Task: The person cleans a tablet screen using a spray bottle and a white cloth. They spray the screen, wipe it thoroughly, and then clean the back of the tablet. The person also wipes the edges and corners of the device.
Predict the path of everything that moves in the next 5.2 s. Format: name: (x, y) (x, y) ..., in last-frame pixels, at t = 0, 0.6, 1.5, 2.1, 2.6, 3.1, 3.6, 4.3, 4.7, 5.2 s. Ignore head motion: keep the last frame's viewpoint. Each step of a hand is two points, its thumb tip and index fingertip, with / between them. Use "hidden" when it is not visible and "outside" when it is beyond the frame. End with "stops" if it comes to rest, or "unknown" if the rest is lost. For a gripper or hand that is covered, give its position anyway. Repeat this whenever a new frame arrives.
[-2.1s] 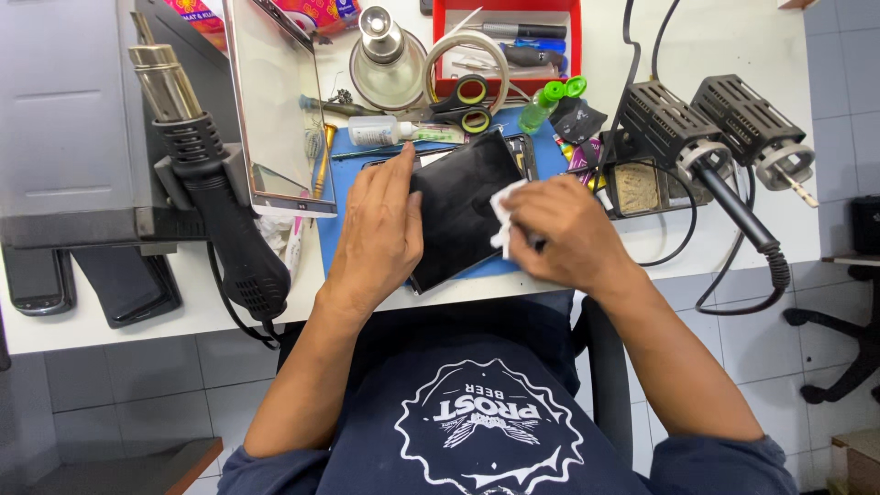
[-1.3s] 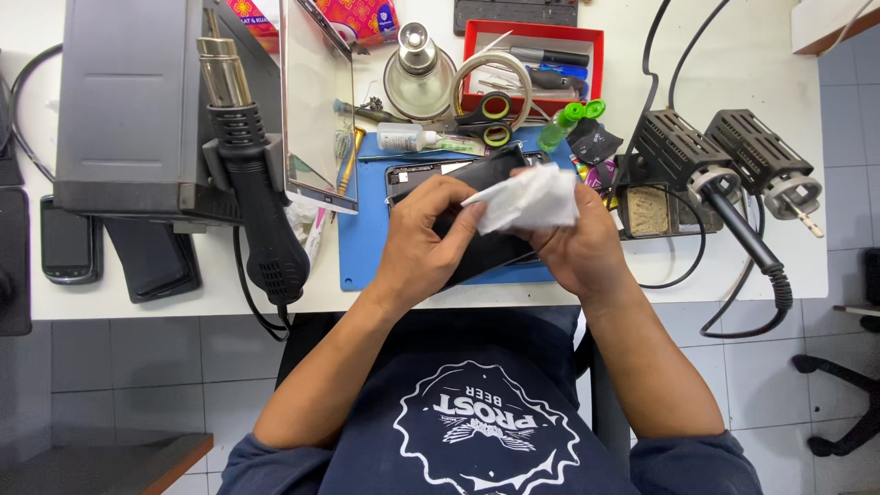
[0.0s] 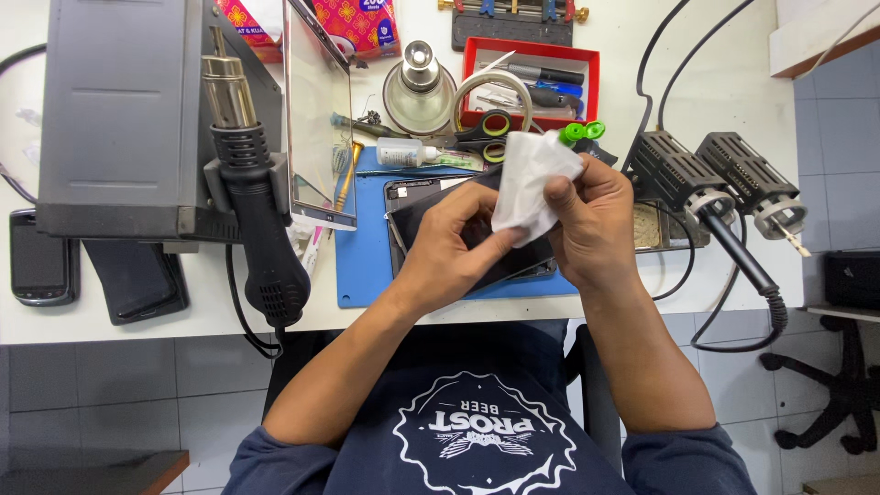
white tissue cloth: (532, 186) (515, 172) (483, 177) (486, 193) (489, 224) (488, 218) (473, 231) (552, 208) (545, 212) (538, 210)
left hand: (527, 234)/(512, 213) (513, 211)/(503, 214) (456, 178)/(449, 162) (461, 212)/(464, 206) (465, 227)/(471, 223) (471, 229)/(469, 229) (472, 222)/(474, 229) (424, 258)/(413, 231) (429, 278)/(405, 246) (428, 278)/(392, 238)
right hand: (550, 175)/(546, 186) (514, 218)/(517, 149) (504, 180)/(521, 142) (501, 196)/(507, 193) (501, 207)/(504, 205) (487, 210)/(501, 204) (470, 222)/(467, 226) (542, 209)/(544, 206) (538, 216)/(540, 216) (538, 210)/(536, 208)

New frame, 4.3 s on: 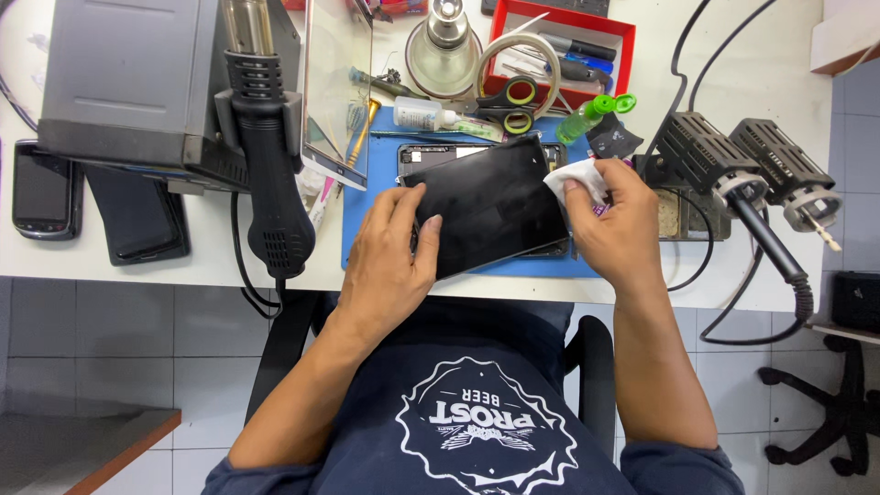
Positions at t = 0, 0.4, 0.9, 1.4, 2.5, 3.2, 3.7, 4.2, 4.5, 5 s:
white tissue cloth: (575, 182) (565, 189) (558, 187) (563, 172) (658, 152) (672, 130) (660, 109) (767, 95) (854, 128) (846, 141)
black tablet screen panel: (484, 206) (481, 206) (483, 205) (485, 207) (549, 179) (544, 138) (530, 120) (640, 72) (724, 73) (725, 84)
dark grey tablet back housing: (481, 201) (481, 201) (481, 201) (481, 201) (487, 201) (473, 199) (488, 206) (478, 209) (432, 172) (402, 144)
left hand: (437, 221)/(428, 194) (440, 244)/(418, 210) (439, 244)/(406, 200) (437, 241)/(394, 195) (416, 217)/(402, 199) (400, 215)/(401, 184) (413, 213)/(419, 185) (385, 223)/(390, 186) (348, 236)/(329, 197) (333, 237)/(293, 206)
right hand: (565, 182)/(566, 179) (558, 193)/(560, 193) (558, 186)/(556, 185) (570, 164)/(564, 160) (667, 146)/(657, 123) (688, 129)/(678, 98) (680, 108)/(665, 82) (781, 104)/(799, 71) (871, 141)/outside (856, 159)/(876, 130)

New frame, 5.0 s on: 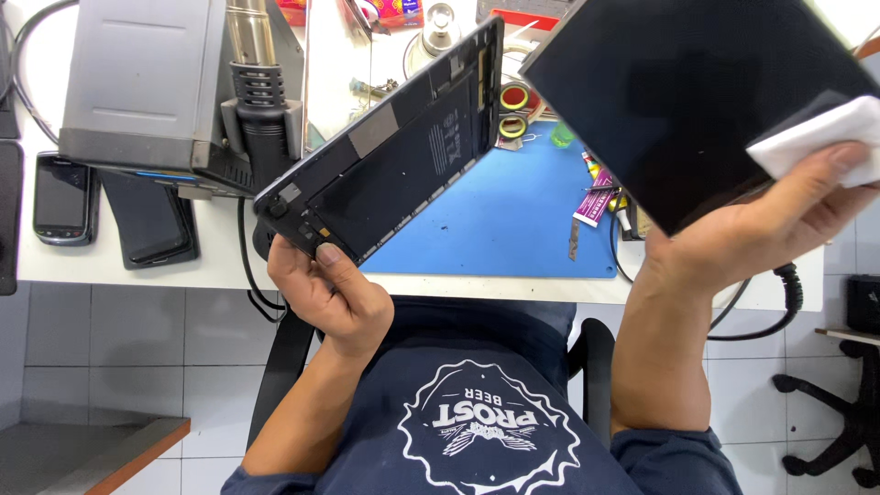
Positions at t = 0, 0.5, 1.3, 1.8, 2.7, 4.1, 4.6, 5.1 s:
white tissue cloth: (817, 135) (604, 165) (552, 193) (589, 289) (654, 184) (653, 206) (657, 225) (565, 220)
black tablet screen panel: (698, 85) (510, 192) (471, 221) (465, 213) stops
dark grey tablet back housing: (392, 148) (365, 128) (443, 105) (596, 135) (635, 130) (650, 122) (647, 135) (643, 160)
left hand: (328, 238)/(290, 209) (304, 236)/(238, 218) (380, 194)/(343, 159) (501, 213)/(494, 180) (557, 212)/(565, 186) (607, 241)/(627, 224) (588, 244)/(615, 213) (479, 225)/(481, 184)
right hand: (826, 152)/(845, 123) (610, 156)/(604, 158) (551, 193)/(552, 183) (583, 272)/(581, 264) (652, 180)/(644, 165) (652, 204)/(659, 194) (642, 215)/(655, 209) (560, 211)/(565, 210)

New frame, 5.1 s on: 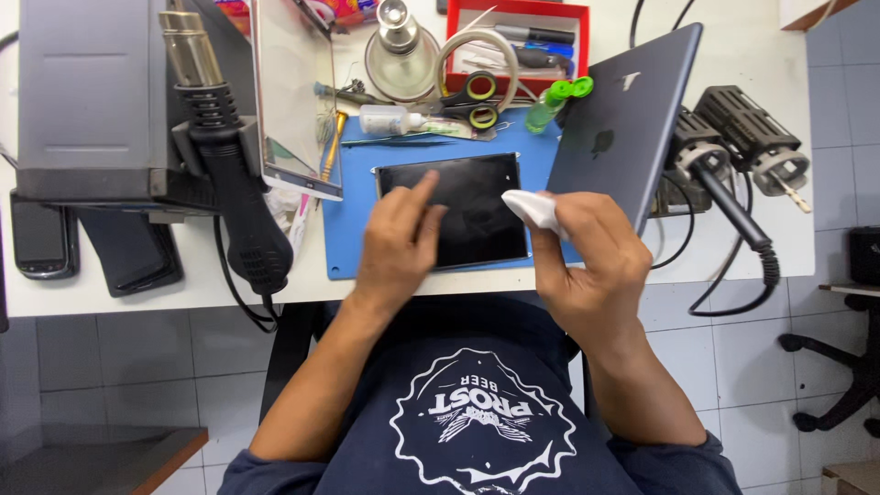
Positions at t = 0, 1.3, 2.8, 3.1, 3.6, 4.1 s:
white tissue cloth: (533, 210) (448, 179) (497, 147) (493, 150) (421, 200) (408, 187)
left hand: (457, 219)/(454, 178) (435, 262)/(398, 154) (434, 261)/(399, 158) (434, 258)/(398, 156) (430, 262)/(395, 154) (394, 222)/(380, 140)
right hand: (528, 202)/(532, 201) (436, 201)/(440, 193) (493, 183)/(492, 186) (485, 184)/(483, 188) (437, 206)/(427, 206) (430, 198)/(422, 199)

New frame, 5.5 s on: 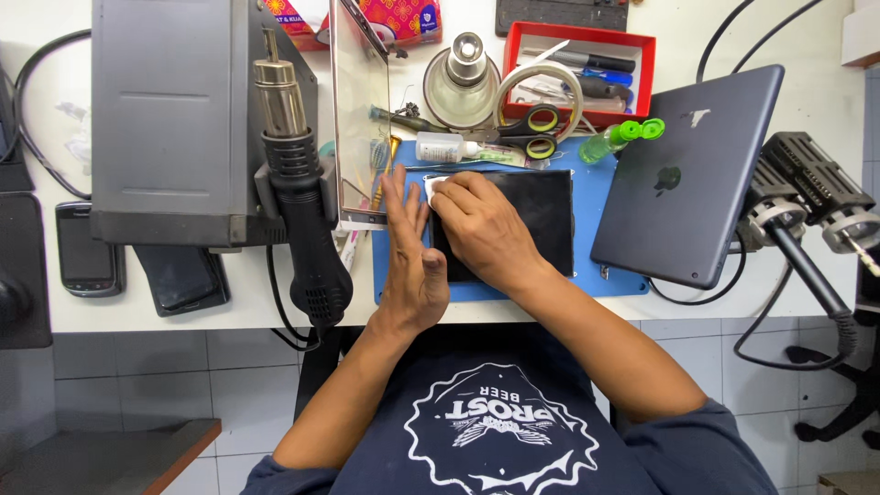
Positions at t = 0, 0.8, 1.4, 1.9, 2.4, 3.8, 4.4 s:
white tissue cloth: (436, 188) (481, 185) (454, 189) (445, 204) (446, 199) (489, 237) (488, 235)
left hand: (443, 258)/(386, 173) (439, 260)/(384, 176) (436, 267)/(379, 172) (427, 268)/(375, 170) (437, 267)/(376, 165) (482, 229)/(465, 214) (479, 231)/(467, 205)
right hand: (435, 203)/(430, 200) (481, 205)/(476, 201) (451, 208)/(445, 208) (455, 238)/(442, 234) (454, 235)/(449, 229) (489, 238)/(484, 206) (492, 240)/(486, 206)

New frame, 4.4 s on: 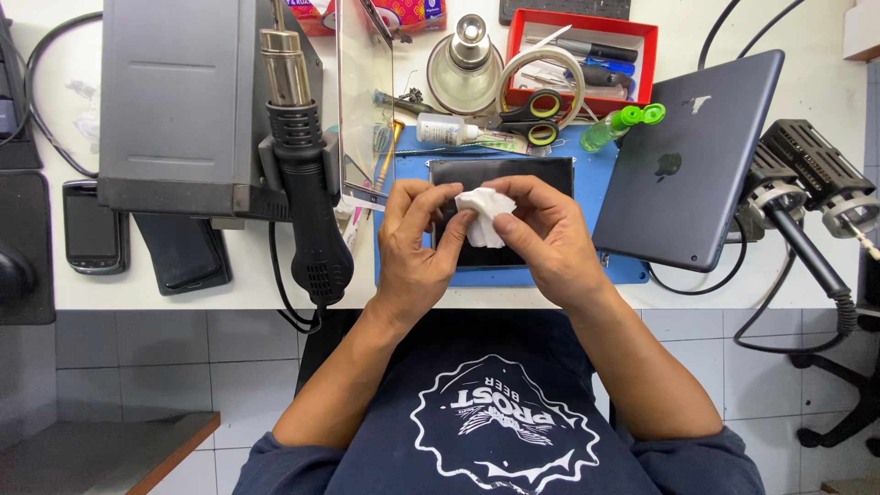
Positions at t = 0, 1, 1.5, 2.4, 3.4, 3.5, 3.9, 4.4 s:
white tissue cloth: (485, 216) (495, 212) (495, 215) (522, 212) (459, 271) (502, 185) (511, 197) (494, 219)
left hand: (476, 212)/(465, 185) (463, 217)/(470, 187) (492, 219)/(468, 171) (437, 203)/(428, 156) (395, 214)/(399, 160) (397, 214)/(402, 160) stops
right hand: (489, 221)/(484, 188) (533, 180)/(523, 181) (508, 200)/(509, 179) (521, 217)/(515, 208) (482, 257)/(467, 252) (498, 213)/(482, 202) (509, 221)/(495, 206) (504, 230)/(491, 214)

